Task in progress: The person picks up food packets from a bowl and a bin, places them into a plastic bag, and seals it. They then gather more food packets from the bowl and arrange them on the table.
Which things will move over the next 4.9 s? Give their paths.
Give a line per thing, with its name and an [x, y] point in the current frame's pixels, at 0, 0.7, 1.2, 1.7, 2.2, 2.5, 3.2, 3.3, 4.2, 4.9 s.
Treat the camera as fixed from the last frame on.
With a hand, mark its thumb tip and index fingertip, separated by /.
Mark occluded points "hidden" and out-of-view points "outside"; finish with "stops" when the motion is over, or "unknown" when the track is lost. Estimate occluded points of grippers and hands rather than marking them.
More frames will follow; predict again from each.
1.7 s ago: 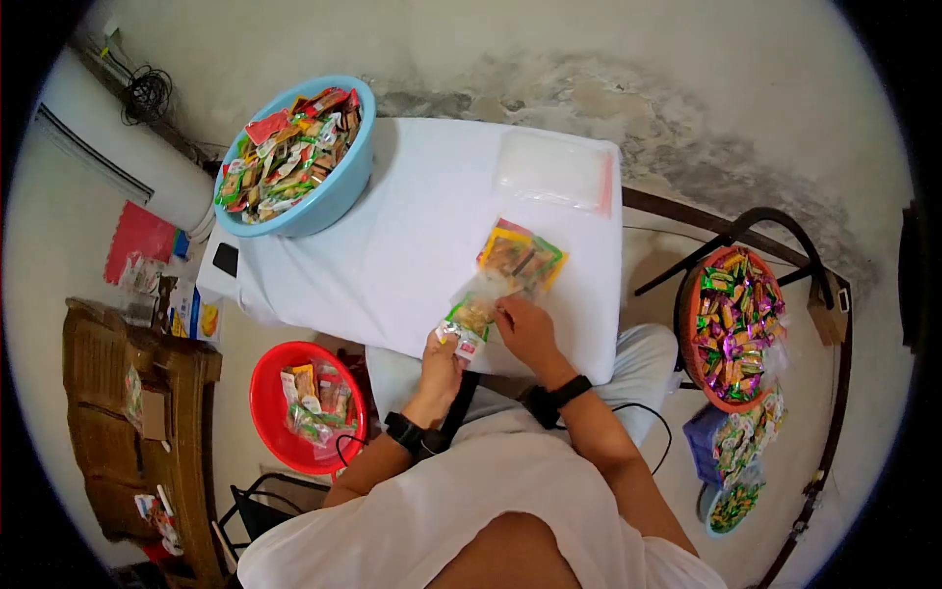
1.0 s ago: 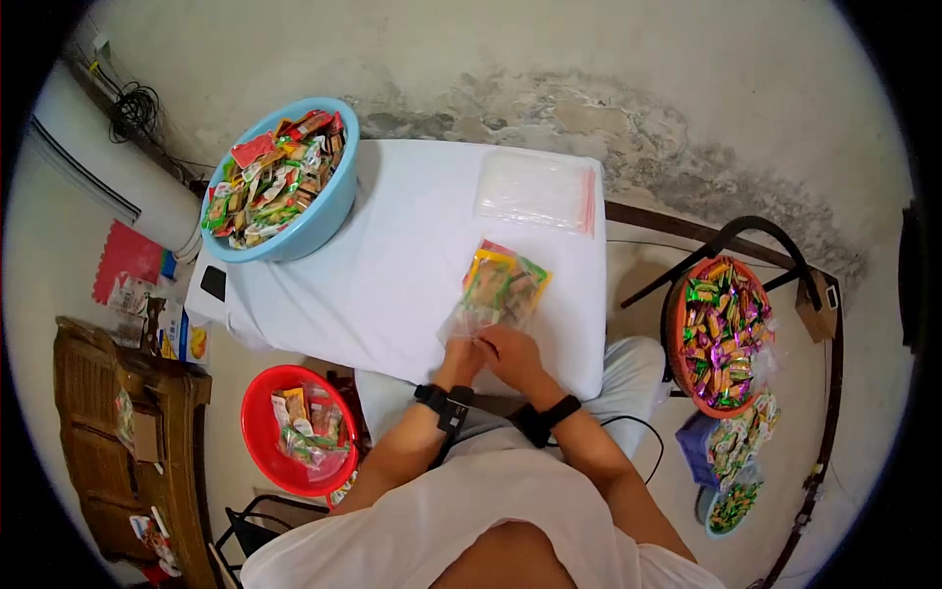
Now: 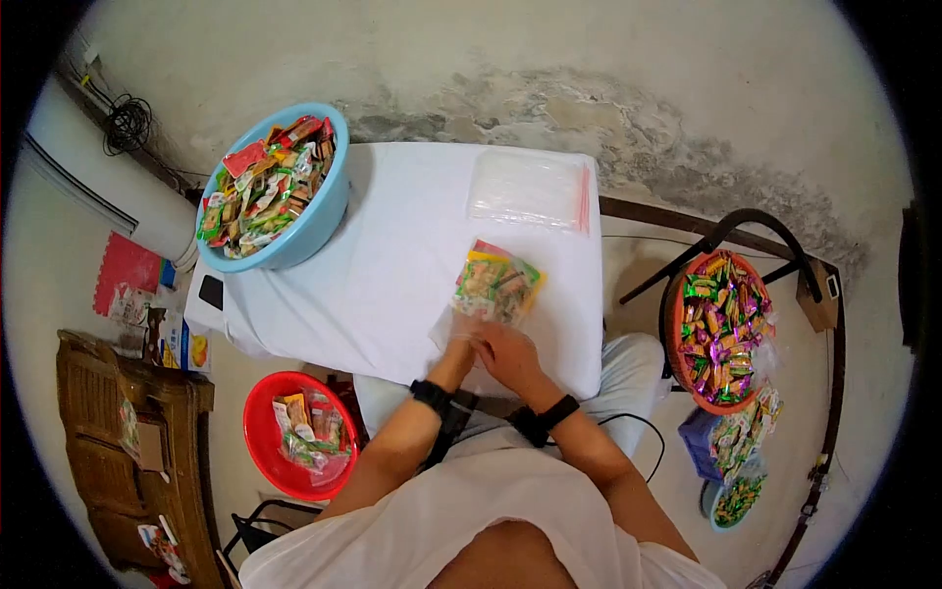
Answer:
clear zip bag with snack packets: [492, 292] [496, 301] [507, 323] [497, 327] [490, 327] [469, 335] [475, 339] [476, 343] [498, 341] [324, 431]
green and white snack packet: [478, 281] [477, 290] [480, 315] [474, 319] [471, 322] hidden hidden hidden hidden hidden
left hand: [475, 307]/[478, 299] [451, 341]/[465, 320] [453, 280]/[454, 274] [443, 290]/[444, 284] [440, 291]/[443, 287] [439, 295]/[439, 290] [463, 301]/[461, 296] [471, 302]/[467, 297] [505, 295]/[503, 292] [299, 390]/[301, 384]
right hand: [476, 342]/[479, 332] [514, 346]/[519, 342] [554, 264]/[556, 262] [542, 292]/[539, 281] [551, 282]/[553, 268] [471, 302]/[472, 292] [488, 296]/[491, 291] [489, 299]/[491, 293] [536, 287]/[537, 281] [516, 335]/[516, 333]

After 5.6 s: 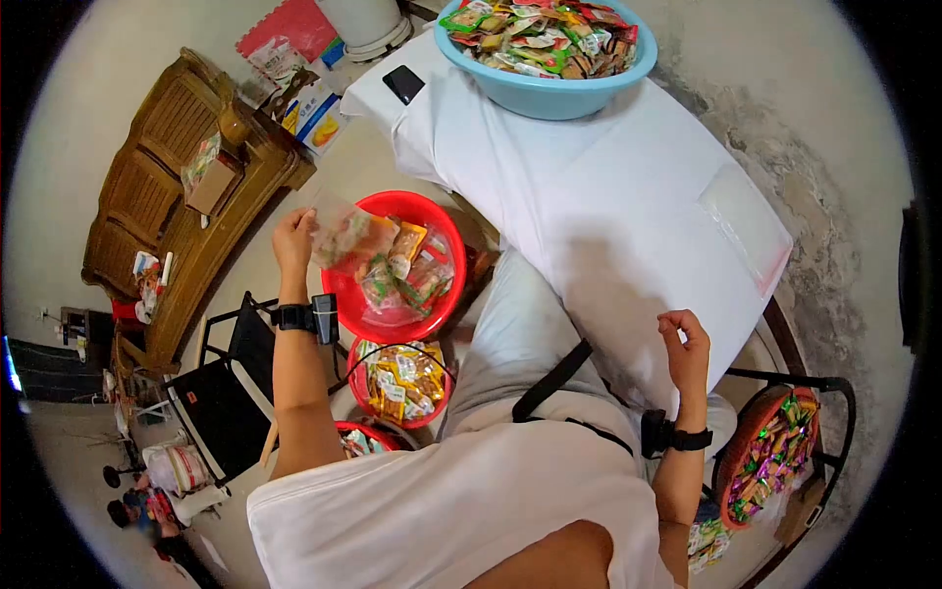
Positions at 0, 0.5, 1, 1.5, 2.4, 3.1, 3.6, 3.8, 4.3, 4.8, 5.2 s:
clear zip bag with snack packets: [350, 234] [393, 286] [397, 270] stops
empty clear zip bag: hidden hidden hidden hidden [758, 230] [765, 219] [759, 228] [769, 237] [728, 263] [721, 248] [694, 238]
left hand: [312, 208]/[314, 211] [369, 311]/[364, 315] [414, 309]/[404, 274] [425, 317]/[402, 291] [599, 220]/[597, 212] [687, 264]/[687, 264] [692, 278]/[693, 277] [710, 284]/[712, 269] [679, 268]/[682, 265] [674, 258]/[679, 243] [663, 253]/[664, 247]
right hand: [662, 321]/[663, 319] [653, 330]/[654, 328] [653, 331]/[654, 329] [645, 330]/[646, 328] [762, 289]/[770, 276] [770, 261]/[773, 262] [760, 266]/[759, 264] [762, 267]/[763, 265] [681, 300]/[687, 299] [685, 289]/[689, 289] [701, 272]/[704, 273]

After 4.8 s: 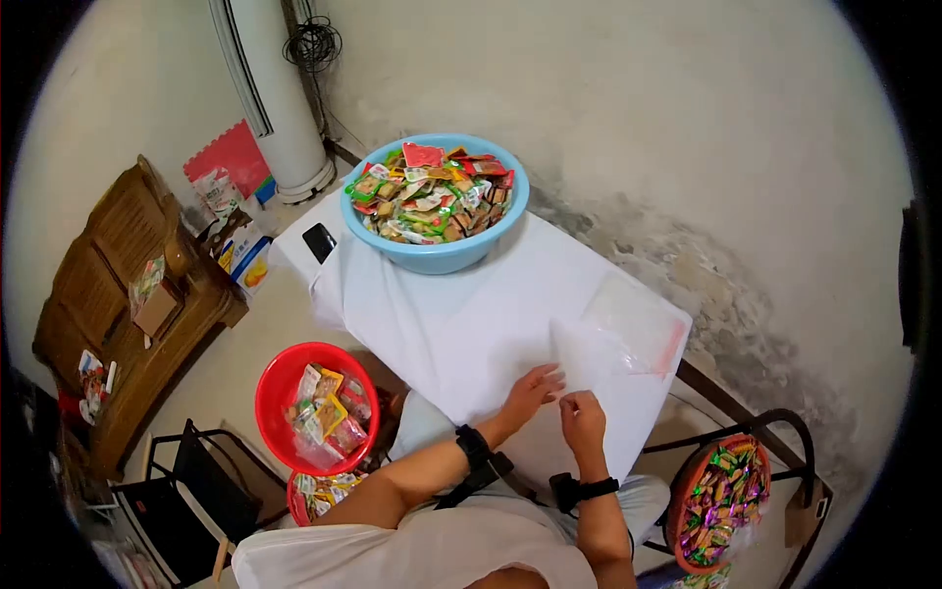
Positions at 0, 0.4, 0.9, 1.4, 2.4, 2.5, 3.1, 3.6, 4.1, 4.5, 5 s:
empty clear zip bag: [592, 358] [564, 357] [564, 320] [606, 332] [609, 343] [610, 345] [607, 346] [604, 346] [610, 346] stops
small bunch of green snack packets: hidden hidden hidden hidden [430, 200] [426, 196] [415, 195] [489, 343] stops
left hand: [549, 377]/[555, 363] [539, 375]/[542, 369] [538, 328]/[543, 311] [425, 227]/[424, 220] [422, 209]/[429, 203] [417, 206]/[426, 194] [408, 197]/[404, 180] [469, 317]/[457, 302] [445, 217]/[424, 206] [451, 213]/[418, 190] [466, 206]/[436, 188]
right hand: [563, 400]/[567, 399] [571, 384]/[573, 384] [587, 360]/[587, 356] [571, 364]/[574, 364] [567, 385]/[569, 384] [567, 387]/[569, 386] [564, 385]/[566, 385] [561, 390]/[562, 389] [561, 391]/[563, 390] [563, 396]/[564, 394] [560, 401]/[562, 399]

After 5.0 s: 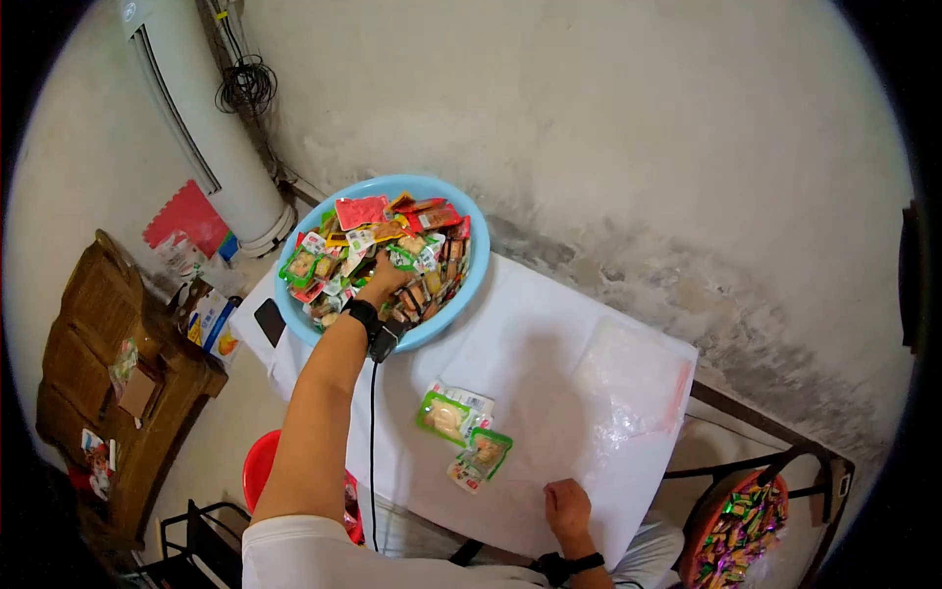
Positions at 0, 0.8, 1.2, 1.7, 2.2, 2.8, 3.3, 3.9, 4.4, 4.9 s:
bunch of green and pink snack packets: [402, 259] [401, 253] [382, 263] [372, 296] [459, 420] [467, 414] stops
bunch of yellow and green snack packets: hidden hidden hidden hidden [393, 254] [393, 254] [396, 250] [392, 257] [361, 242] [414, 414]
left hand: [419, 267]/[384, 246] [406, 258]/[387, 247] [371, 252]/[370, 248] [359, 307]/[367, 275] [438, 418]/[442, 386] [390, 257]/[392, 263] [381, 239]/[388, 249] [379, 252]/[378, 258] [335, 236]/[340, 228] [415, 431]/[409, 413]
right hand: [550, 489]/[552, 487] [545, 493]/[549, 488] [541, 499]/[541, 498] [538, 494]/[540, 492] [531, 495]/[532, 493] [535, 486]/[536, 484] [530, 485]/[532, 482] [534, 484]/[536, 483] [534, 483]/[535, 482] [531, 496]/[531, 493]

